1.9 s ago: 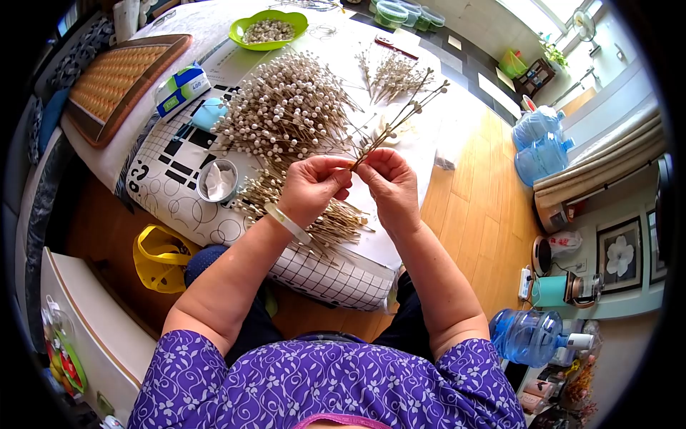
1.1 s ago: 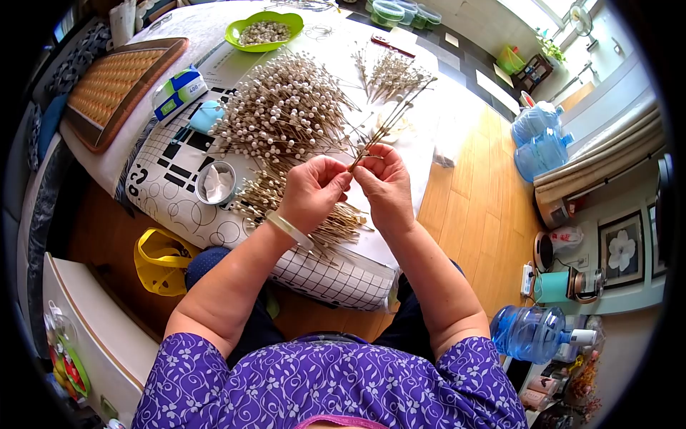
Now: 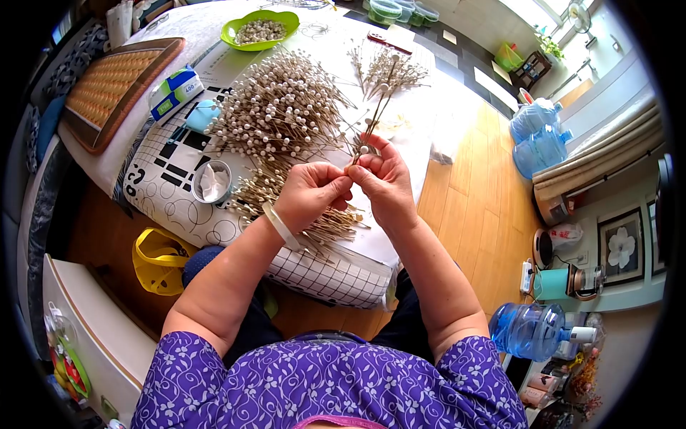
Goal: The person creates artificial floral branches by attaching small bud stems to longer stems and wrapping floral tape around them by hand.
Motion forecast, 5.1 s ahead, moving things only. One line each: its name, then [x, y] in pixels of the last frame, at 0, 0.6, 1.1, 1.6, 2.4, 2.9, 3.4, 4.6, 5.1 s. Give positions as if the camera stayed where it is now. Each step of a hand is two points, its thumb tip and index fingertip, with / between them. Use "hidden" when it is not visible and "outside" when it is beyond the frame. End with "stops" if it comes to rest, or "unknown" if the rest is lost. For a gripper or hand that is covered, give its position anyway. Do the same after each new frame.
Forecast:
branch with white buds: [374, 120] [366, 127] [363, 127] [368, 127] [376, 123] [365, 124] [361, 122] [339, 126] [349, 134]
tan floral tape strip: [347, 166] [348, 167] [343, 170] [342, 165] [357, 191] [366, 207] [369, 208] [344, 183] [339, 197]
left hand: [348, 177]/[349, 183] [335, 169]/[343, 177] [329, 167]/[333, 179] [335, 166]/[338, 177] [338, 176]/[343, 185] [339, 174]/[339, 179] [340, 177]/[348, 181] [337, 174]/[334, 178] [344, 188]/[339, 189]
right hand: [353, 167]/[365, 138] [356, 169]/[353, 166] [354, 175]/[355, 177] [346, 169]/[341, 168] [347, 169]/[345, 174] [346, 170]/[343, 171] [348, 167]/[343, 167] [357, 191]/[356, 191] [337, 200]/[343, 200]

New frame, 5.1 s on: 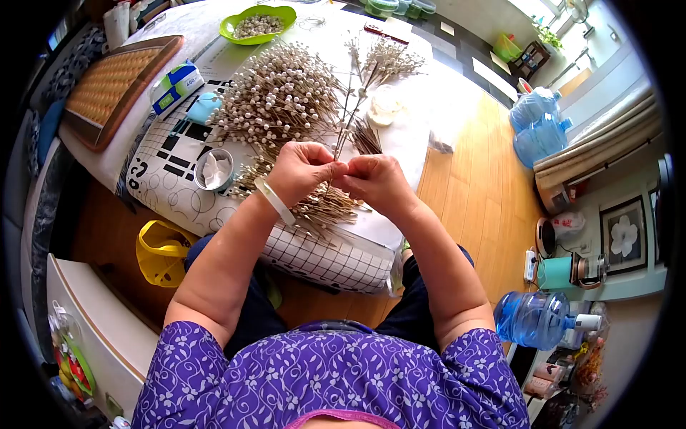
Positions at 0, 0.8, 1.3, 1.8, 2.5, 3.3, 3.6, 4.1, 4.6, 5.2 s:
branch with white buds: [347, 116] [339, 109] [341, 109] [334, 104] [332, 102] [332, 99] [335, 100] [334, 96] [369, 104] [345, 114]
tan floral tape strip: [339, 178] hidden hidden hidden hidden hidden hidden [338, 162] [360, 186] [355, 181]
left hand: [344, 168]/[339, 169] [341, 155]/[337, 158] [343, 155]/[339, 155] [340, 153]/[342, 152] [339, 151]/[340, 153] [339, 146]/[341, 149] [337, 151]/[340, 151] [335, 148]/[338, 152] [345, 162]/[349, 168] [331, 157]/[336, 161]
right hand: [338, 181]/[343, 181] [338, 170]/[338, 175] [336, 170]/[339, 171] [339, 167]/[344, 173] [337, 169]/[338, 172] [337, 166]/[339, 173] [336, 169]/[338, 176] [343, 171]/[342, 178] [349, 147]/[349, 155] [371, 130]/[361, 132]

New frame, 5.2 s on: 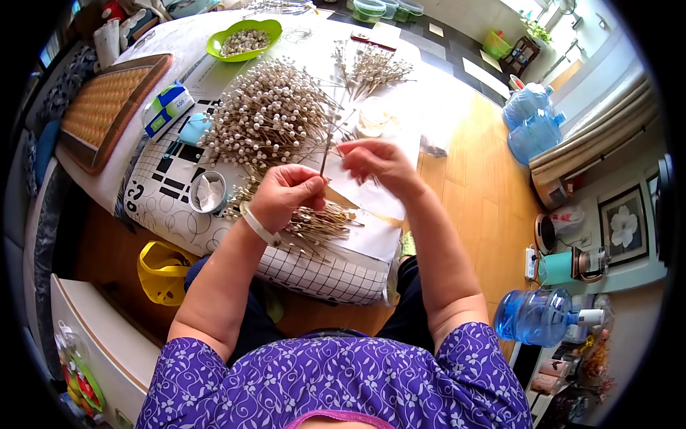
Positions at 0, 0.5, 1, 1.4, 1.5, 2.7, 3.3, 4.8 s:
branch with white buds: [329, 134] [338, 154] [390, 161] [379, 150] [380, 149] [448, 269] hidden [445, 279]
tan floral tape strip: [343, 201] [350, 212] [353, 233] hidden hidden hidden hidden hidden
small bunch of bud stems: hidden hidden hidden hidden hidden [322, 184] [364, 205] hidden
left hand: [318, 179]/[323, 182] [327, 198]/[331, 199] [348, 225]/[350, 227] [344, 220]/[346, 223] [343, 219]/[345, 222] [379, 300]/[380, 300] unknown
right hand: [357, 148]/[347, 150] [356, 156]/[362, 155] [299, 130]/[301, 128] [292, 121]/[296, 120] [296, 109]/[296, 110] [346, 177]/[342, 177] [368, 208]/[372, 205] [317, 201]/[315, 196]

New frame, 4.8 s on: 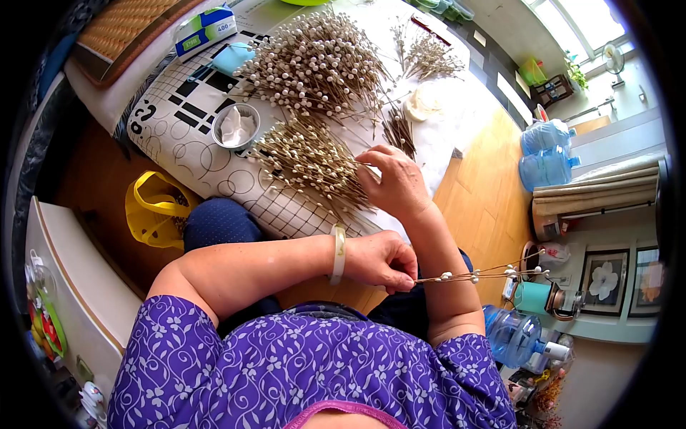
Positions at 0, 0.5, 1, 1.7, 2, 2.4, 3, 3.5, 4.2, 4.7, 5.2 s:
branch with white buds: [477, 276] [478, 273] [478, 273] [474, 279] [475, 278] [474, 276] [466, 183] [470, 186] [470, 199] stops
small bunch of bud stems: hidden hidden [409, 186] [412, 185] [408, 186] [411, 183] [466, 129] [454, 125] [471, 132] [469, 137] [461, 134]
left hand: [411, 287]/[405, 287] [411, 285]/[404, 286] [407, 287]/[405, 286] [407, 288]/[405, 288] [408, 288]/[406, 289] [407, 286]/[405, 286] [404, 212]/[407, 207] stops
right hand: [364, 166]/[363, 161] [370, 164]/[370, 163] [437, 144]/[437, 143] [410, 186]/[412, 190] [408, 188]/[410, 195] [409, 187]/[411, 192] [427, 181]/[425, 180] [416, 179]/[412, 179] [418, 183]/[416, 179] [418, 185]/[421, 183] [415, 185]/[414, 181]

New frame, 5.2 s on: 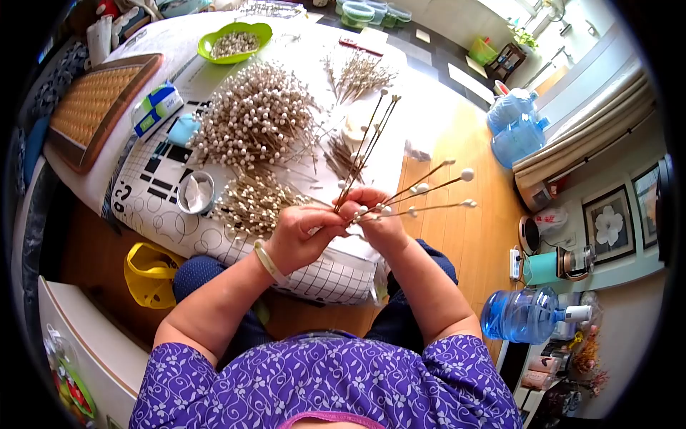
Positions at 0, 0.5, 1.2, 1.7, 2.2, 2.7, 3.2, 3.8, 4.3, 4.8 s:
branch with white buds: [405, 201] [385, 181] [400, 197] [411, 204] [422, 212] [422, 214] [424, 218] [421, 215] [408, 188] [413, 193]
small bunch of bud stems: [366, 148] [367, 140] [371, 151] [370, 160] [377, 170] [378, 171] [379, 170] [375, 168] [358, 160] [367, 164]
thin glue applicator stick: hidden hidden hidden hidden [350, 146] [364, 136] [373, 113] [355, 116] [367, 115] [367, 122]
left hand: [340, 230]/[343, 226] [339, 229]/[343, 226] [338, 234]/[343, 231] [341, 237]/[344, 233] [345, 244]/[347, 240] [346, 246]/[347, 241] [345, 245]/[347, 242] [344, 246]/[346, 240] [340, 234]/[340, 230] [346, 238]/[346, 233]
right hand: [344, 207]/[344, 203] [338, 198]/[335, 195] [340, 209]/[340, 208] [359, 159]/[361, 159] [354, 154]/[362, 154] [367, 144]/[370, 145] [390, 110]/[385, 110] [367, 115]/[367, 114] [379, 103]/[378, 107] [374, 111]/[375, 112]

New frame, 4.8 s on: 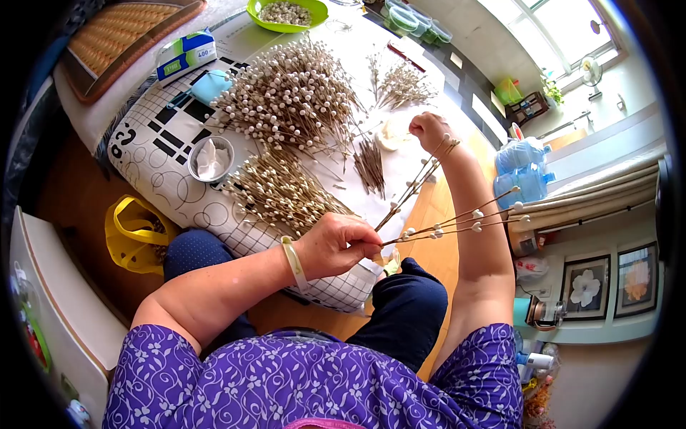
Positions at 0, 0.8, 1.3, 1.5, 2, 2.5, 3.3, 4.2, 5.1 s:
branch with white buds: [452, 225] [448, 194] [439, 180] [439, 179] [435, 172] [433, 170] [430, 167] [411, 155] [419, 168]
tan floral tape strip: [379, 258] [375, 245] [375, 239] [375, 239] [376, 237] [377, 237] [377, 237] [382, 233] [375, 257]
small bunch of bud stems: [416, 184] [403, 162] [396, 154] [395, 154] [390, 155] [391, 154] [392, 152] [390, 148] [417, 161]
thin glue applicator stick: [407, 136] [435, 144] [383, 207] [381, 207] [384, 202] [379, 210] [383, 204] hidden hidden
left hand: [375, 252]/[377, 246] [367, 235]/[373, 231] [367, 230]/[371, 224] stops
right hand: [417, 128]/[417, 129] [449, 161]/[445, 153] [405, 221]/[399, 215] [403, 221]/[397, 215] [404, 214]/[400, 209] [398, 221]/[396, 216] [401, 214]/[399, 209] [425, 148]/[426, 149] [403, 196]/[390, 187]

